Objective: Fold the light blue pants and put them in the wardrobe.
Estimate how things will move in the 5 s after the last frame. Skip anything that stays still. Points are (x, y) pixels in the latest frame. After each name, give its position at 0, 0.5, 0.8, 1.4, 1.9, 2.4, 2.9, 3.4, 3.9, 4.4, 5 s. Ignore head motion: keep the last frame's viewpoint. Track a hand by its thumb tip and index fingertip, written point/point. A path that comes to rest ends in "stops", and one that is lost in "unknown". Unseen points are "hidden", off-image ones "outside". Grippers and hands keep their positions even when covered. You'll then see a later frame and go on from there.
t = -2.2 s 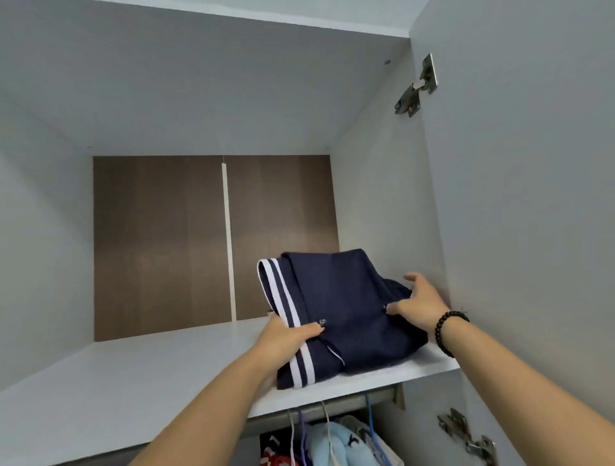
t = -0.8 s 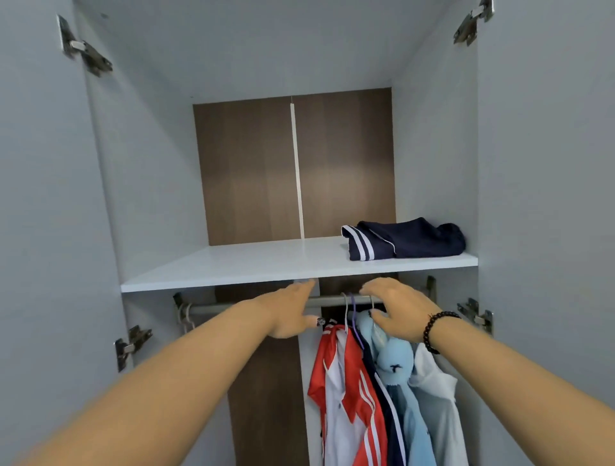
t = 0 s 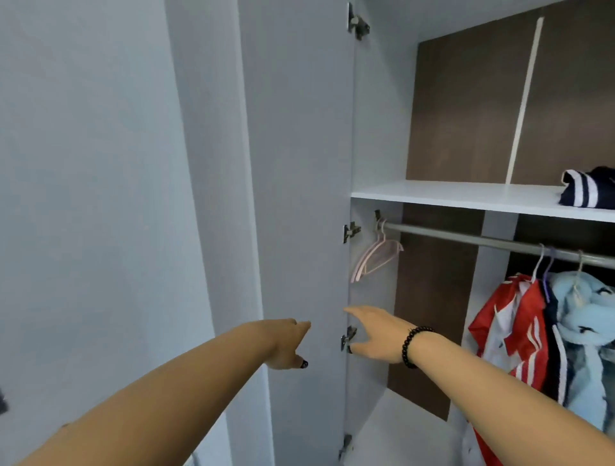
left hand: (308, 359)/(310, 317) outside/(190, 429) outside outside outside unknown
right hand: (346, 345)/(341, 309) (219, 448)/(227, 401) outside outside outside outside outside outside outside (12, 461)/outside outside

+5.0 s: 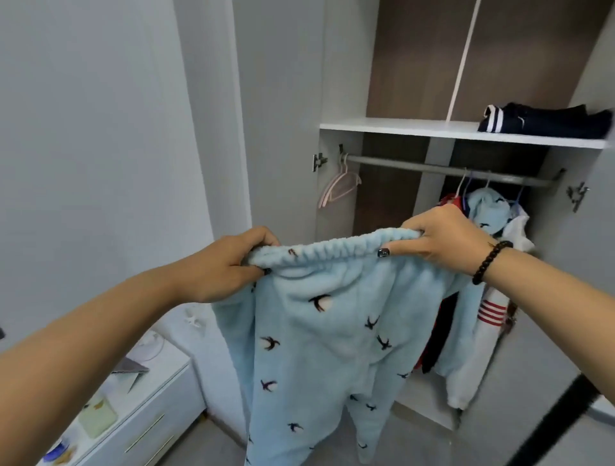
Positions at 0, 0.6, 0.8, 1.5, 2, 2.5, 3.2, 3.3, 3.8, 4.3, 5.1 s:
light blue patterned fleece pants: (332, 341) (379, 417) (387, 446) outside (484, 435) (489, 442) (345, 412) (330, 409) (329, 375) (367, 427) outside
left hand: (263, 266)/(278, 256) (309, 296)/(318, 302) (348, 316)/(319, 313) (408, 325)/(390, 317) (525, 293)/(510, 278) (528, 332)/(539, 284) (305, 313)/(320, 276) (290, 309)/(302, 273) (283, 290)/(273, 275) (218, 314)/(237, 303) outside
right hand: (383, 247)/(420, 251) (515, 347)/(559, 362) (556, 382)/(591, 407) (611, 387)/outside (555, 304)/(556, 259) outside/(597, 322) (408, 325)/(389, 313) (391, 313)/(366, 304) (382, 269)/(394, 265) (345, 278)/(337, 240) outside

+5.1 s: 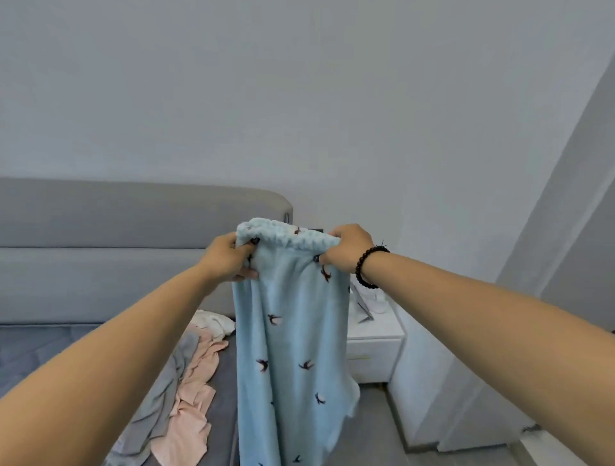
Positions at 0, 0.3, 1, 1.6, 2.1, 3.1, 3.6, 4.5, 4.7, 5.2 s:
light blue patterned fleece pants: (291, 351) (208, 210) (207, 318) (212, 300) (56, 203) outside outside outside outside outside
left hand: (254, 243)/(260, 247) (136, 76)/(145, 75) outside (88, 125)/(118, 144) outside outside (76, 445)/(68, 423) outside outside outside
right hand: (321, 261)/(323, 252) (235, 91)/(232, 70) outside (227, 137)/(253, 131) (126, 17)/outside outside (177, 396)/(175, 371) outside outside outside

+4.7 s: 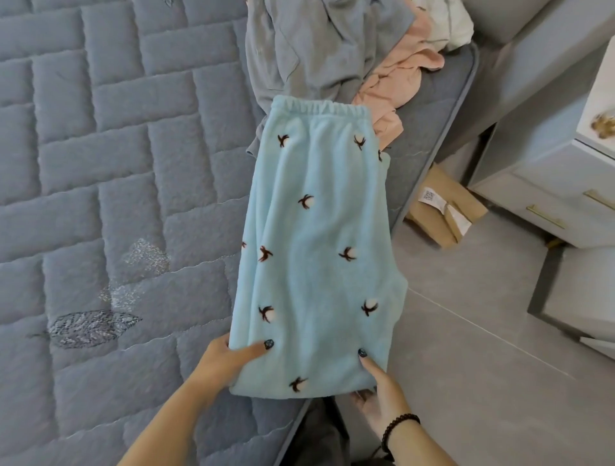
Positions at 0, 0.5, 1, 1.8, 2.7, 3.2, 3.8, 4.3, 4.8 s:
light blue patterned fleece pants: (317, 252) (331, 253) (340, 139) (322, 159) (398, 216) outside hidden hidden hidden
left hand: (276, 345)/(263, 338) (282, 292)/(272, 280) (243, 108)/(259, 116) (305, 176)/(283, 176) (373, 217)/(357, 222) outside unknown
right hand: (353, 358)/(355, 354) (402, 338)/(396, 338) (437, 90)/(423, 104) (352, 186)/(361, 189) (427, 242)/(429, 233) outside unknown

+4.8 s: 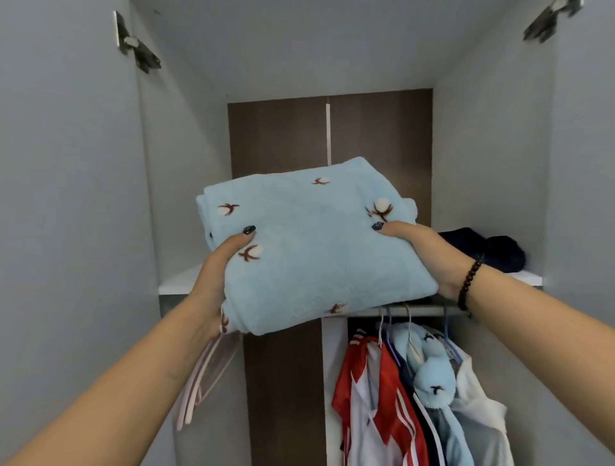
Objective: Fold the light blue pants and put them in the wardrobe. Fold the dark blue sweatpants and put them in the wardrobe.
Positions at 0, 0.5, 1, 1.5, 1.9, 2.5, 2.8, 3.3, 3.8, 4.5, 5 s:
light blue patterned fleece pants: (312, 247) (396, 183) (423, 230) (417, 242) (413, 259) (434, 242) (438, 227) stops
left hand: (256, 236)/(270, 233) (384, 170)/(391, 174) (414, 206)/(413, 217) (418, 199)/(403, 195) (425, 220)/(420, 216) (420, 208)/(397, 216) (421, 220)/(402, 240) (476, 346)/(451, 332) outside unknown
right hand: (377, 228)/(366, 232) (468, 170)/(458, 167) (480, 196)/(485, 196) (441, 206)/(450, 212) (439, 218)/(445, 221) (444, 208)/(448, 216) (449, 231)/(453, 218) (519, 383)/(529, 346) outside unknown

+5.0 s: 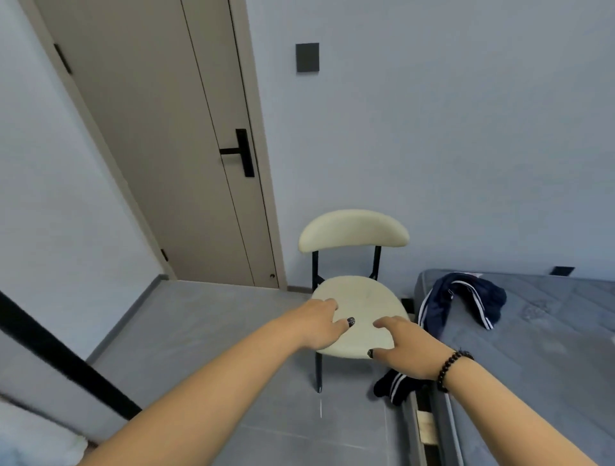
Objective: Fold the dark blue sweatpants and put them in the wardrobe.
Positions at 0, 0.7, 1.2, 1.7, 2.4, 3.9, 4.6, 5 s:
navy sweatpants with white side stripes: (444, 303) (444, 303) (444, 303) (444, 303) (445, 290) (301, 291) outside outside
left hand: (351, 316)/(336, 302) (405, 264)/(397, 263) (415, 257)/(408, 259) (415, 248)/(413, 253) (405, 258)/(405, 262) (267, 256)/(284, 257) (175, 419)/(148, 380) outside
right hand: (368, 349)/(372, 319) (423, 291)/(427, 283) (443, 283)/(448, 279) (435, 267)/(436, 263) (444, 270)/(443, 267) (324, 251)/(300, 249) (84, 419)/(45, 421) outside

